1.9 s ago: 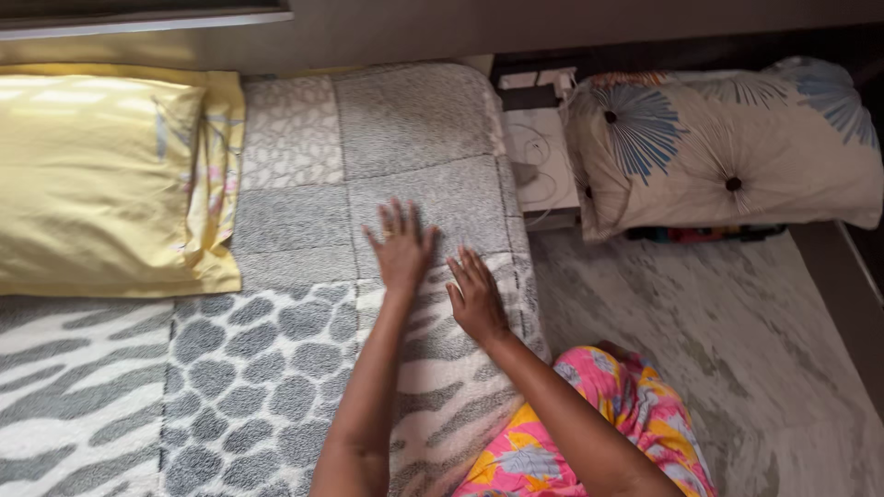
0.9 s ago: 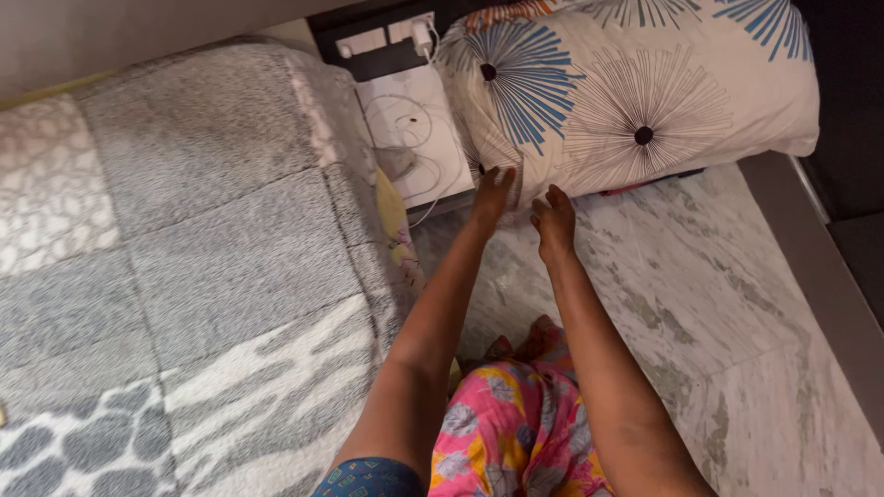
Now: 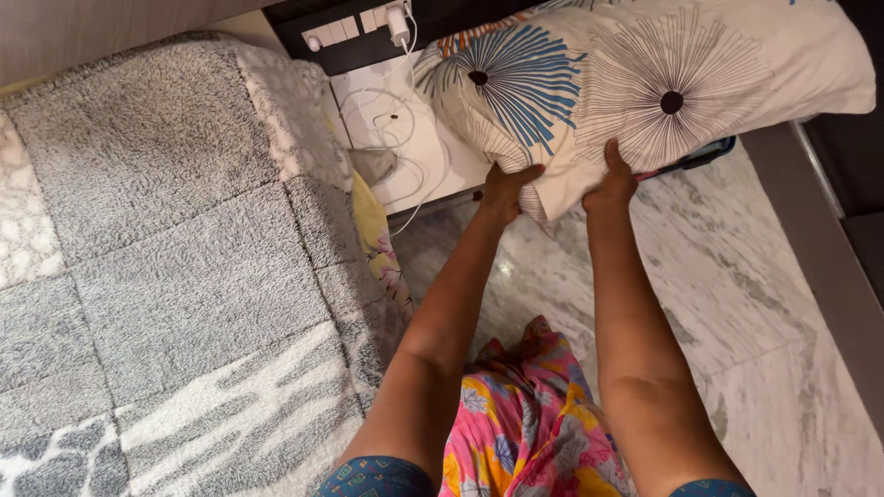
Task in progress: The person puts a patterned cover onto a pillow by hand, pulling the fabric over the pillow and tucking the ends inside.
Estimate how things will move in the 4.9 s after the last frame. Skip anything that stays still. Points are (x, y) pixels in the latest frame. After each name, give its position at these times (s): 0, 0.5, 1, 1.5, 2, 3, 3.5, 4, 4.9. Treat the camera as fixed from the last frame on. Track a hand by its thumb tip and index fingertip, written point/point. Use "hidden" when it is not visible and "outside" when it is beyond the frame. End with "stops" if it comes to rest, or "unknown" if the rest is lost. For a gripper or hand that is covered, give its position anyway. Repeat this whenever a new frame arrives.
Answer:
cream pillowcase with starburst pattern: (635, 90) (717, 152) outside hidden hidden outside hidden hidden hidden
left hand: (541, 171)/(525, 151) (562, 197)/(551, 165) (565, 249)/(556, 207) (510, 385)/(513, 327) outside outside outside outside outside
right hand: (609, 139)/(605, 138) (641, 164)/(670, 136) (663, 240)/(703, 201) (634, 412)/(702, 364) outside (441, 324)/(444, 301) (493, 456)/(495, 438) outside (481, 441)/(479, 393)

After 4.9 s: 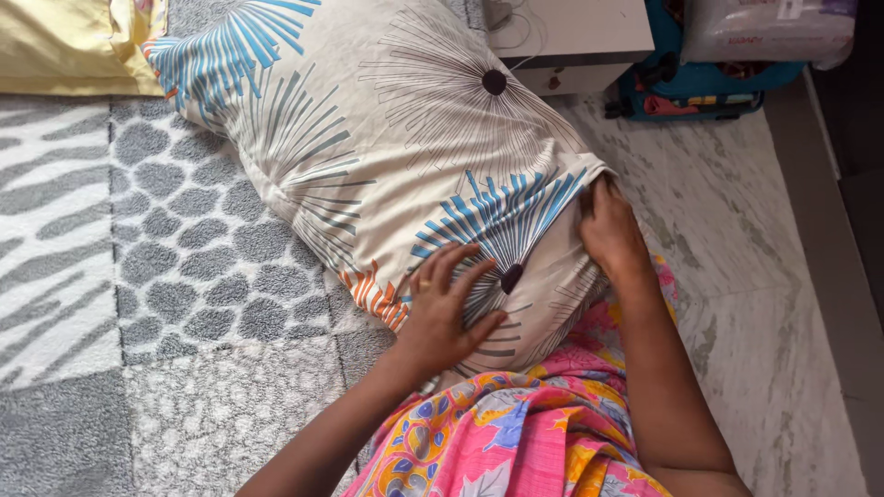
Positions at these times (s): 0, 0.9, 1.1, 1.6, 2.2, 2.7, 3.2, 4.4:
cream pillowcase with starburst pattern: (407, 173) (297, 256) (212, 306) (188, 355) (355, 174) (416, 166) (397, 162) (439, 130)
white pillow: hidden (469, 396) (393, 423) (359, 434) hidden hidden hidden hidden
left hand: (498, 309)/(487, 264) (421, 407)/(425, 370) (336, 445)/(337, 410) (307, 442)/(308, 408) (430, 229)/(434, 203) (435, 304)/(421, 273) (373, 281)/(383, 254) (332, 247)/(336, 234)
right hand: (589, 199)/(593, 166) (514, 315)/(514, 303) (440, 343)/(444, 344) (401, 348)/(401, 345) (528, 169)/(542, 169) (577, 207)/(606, 188) (581, 216)/(580, 191) (528, 262)/(547, 201)

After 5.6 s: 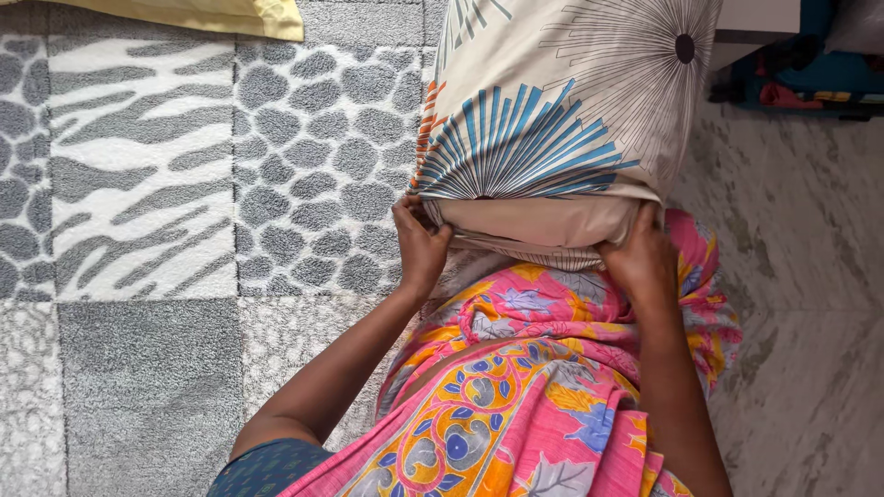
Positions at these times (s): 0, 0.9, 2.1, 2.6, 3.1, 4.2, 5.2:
cream pillowcase with starburst pattern: (559, 104) (574, 102) (583, 108) (593, 98) (581, 89) (582, 101) (589, 31)
white pillow: hidden hidden (487, 219) (549, 221) (505, 211) (592, 243) (551, 203)
left hand: (447, 226)/(420, 201) (454, 209)/(423, 168) (449, 165)/(451, 158) (517, 245)/(523, 235) (577, 224)/(601, 203) (590, 272)/(591, 262) (497, 118)/(502, 111)
right hand: (596, 240)/(648, 195) (602, 249)/(614, 224) (531, 233)/(523, 209) (621, 251)/(615, 231) (622, 252)/(616, 230) (658, 196)/(678, 159) (667, 157)/(669, 154)

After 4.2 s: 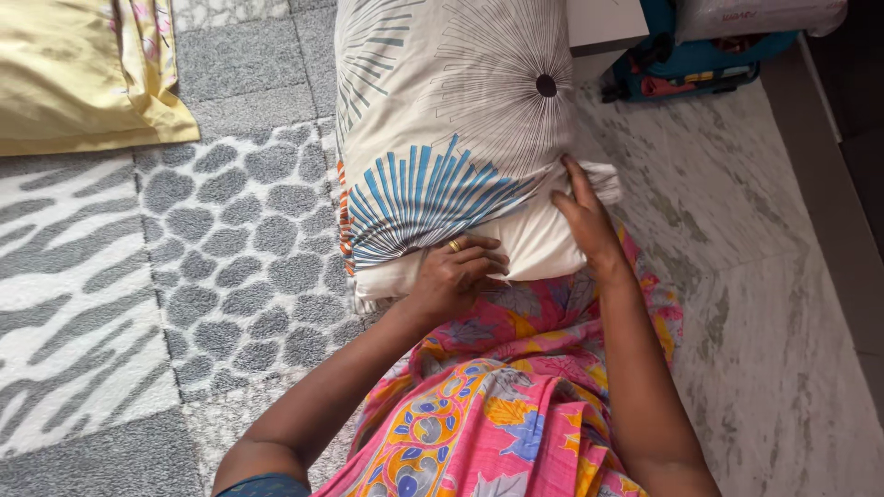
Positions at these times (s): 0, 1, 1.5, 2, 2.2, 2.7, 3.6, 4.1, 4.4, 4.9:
cream pillowcase with starburst pattern: (459, 124) (453, 60) (469, 71) (476, 107) (469, 106) (460, 93) (464, 82) (476, 85) (469, 78) (472, 79)
white pillow: (504, 251) (466, 221) (471, 231) (487, 283) (494, 284) (490, 266) (494, 267) (505, 272) (499, 266) (491, 264)
left hand: (502, 281)/(500, 272) (395, 153)/(398, 146) (370, 193)/(378, 199) (383, 219)/(399, 222) (376, 199)/(380, 196) (381, 174)/(374, 165) (433, 226)/(417, 194) (587, 329)/(612, 273) (590, 287)/(590, 280) (584, 301)/(575, 288)
right hand: (555, 193)/(566, 156) (555, 156)/(557, 153) (576, 216)/(587, 207) (586, 248)/(592, 245) (464, 290)/(457, 256) (476, 261)/(480, 233) (591, 215)/(597, 207) (618, 225)/(608, 211) (610, 221)/(602, 206) (596, 161)/(587, 148)

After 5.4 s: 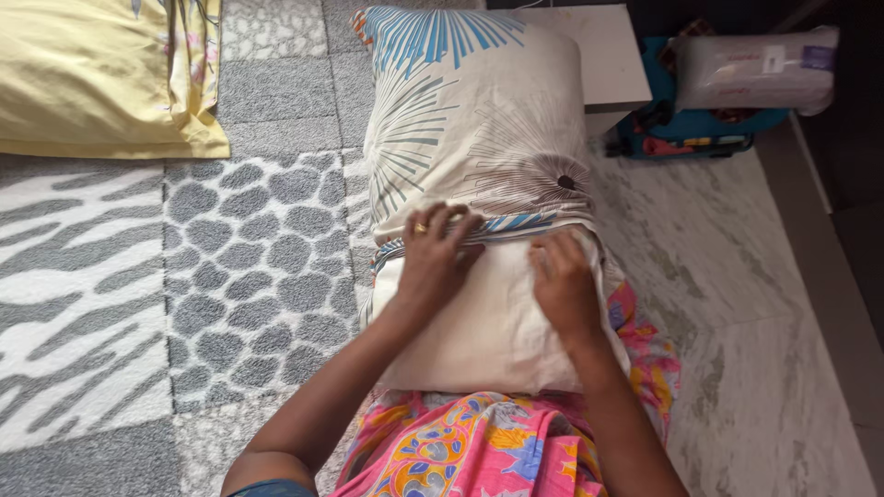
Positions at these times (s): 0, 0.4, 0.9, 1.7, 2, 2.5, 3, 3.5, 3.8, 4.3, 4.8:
cream pillowcase with starburst pattern: (477, 124) (474, 116) (475, 115) (485, 128) (492, 129) (492, 115) (495, 118) (497, 117) (496, 112) (508, 119) (494, 130)
white pillow: (495, 304) (487, 289) (485, 291) (518, 300) (524, 301) (523, 290) (526, 291) (527, 291) (527, 291) (522, 291) (477, 313)
left hand: (480, 249)/(480, 223) (479, 213)/(470, 202) (430, 221)/(418, 196) (429, 241)/(430, 233) (424, 232)/(426, 235) (416, 175)/(415, 177) (402, 231)/(380, 226) (414, 206)/(448, 208) (419, 192)/(447, 194) (498, 249)/(495, 232) (495, 252)/(482, 237)
right hand: (533, 251)/(534, 242) (516, 251)/(516, 243) (519, 253)/(519, 246) (437, 299)/(452, 255) (446, 292)/(451, 268) (453, 287)/(453, 273) (454, 293)/(454, 279) (454, 291)/(454, 278) (455, 291)/(455, 277) (593, 237)/(618, 239) (507, 284)/(530, 266)

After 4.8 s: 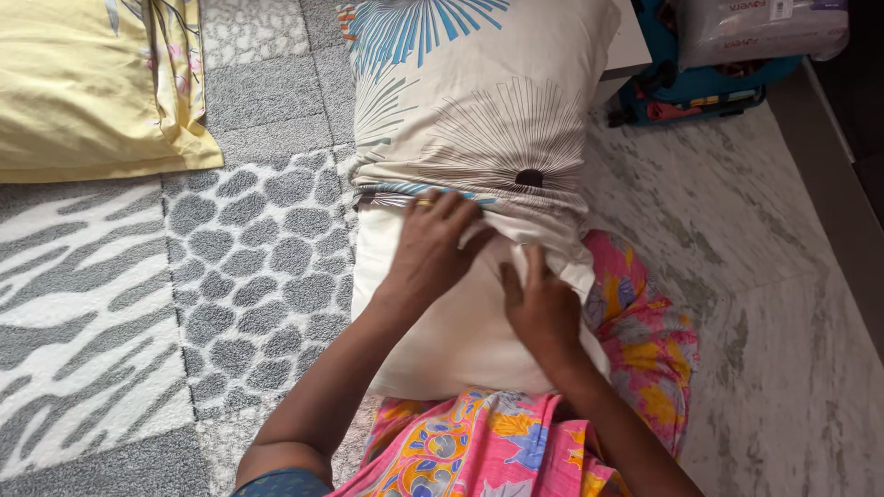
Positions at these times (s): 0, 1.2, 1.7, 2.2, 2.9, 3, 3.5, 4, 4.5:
cream pillowcase with starburst pattern: (477, 110) (480, 100) (484, 107) (475, 94) (469, 84) (470, 86) (512, 131) (476, 169) (478, 169)
white pillow: (477, 297) (488, 287) (488, 292) (470, 278) (475, 276) (476, 276) (636, 281) (637, 316) (621, 307)
left hand: (489, 234)/(475, 220) (578, 276)/(588, 260) (579, 278)/(563, 274) (576, 279)/(554, 280) (394, 205)/(359, 192) (391, 214)/(364, 210) (586, 296)/(518, 241) (430, 286)/(411, 274) (487, 311)/(459, 256)
right hand: (504, 266)/(526, 246) (619, 236)/(614, 241) (581, 224)/(577, 208) (552, 146)/(557, 135) (554, 219)/(577, 191) (553, 215)/(576, 189) (647, 164)/(643, 159) (618, 213)/(612, 193) (626, 201)/(626, 172)

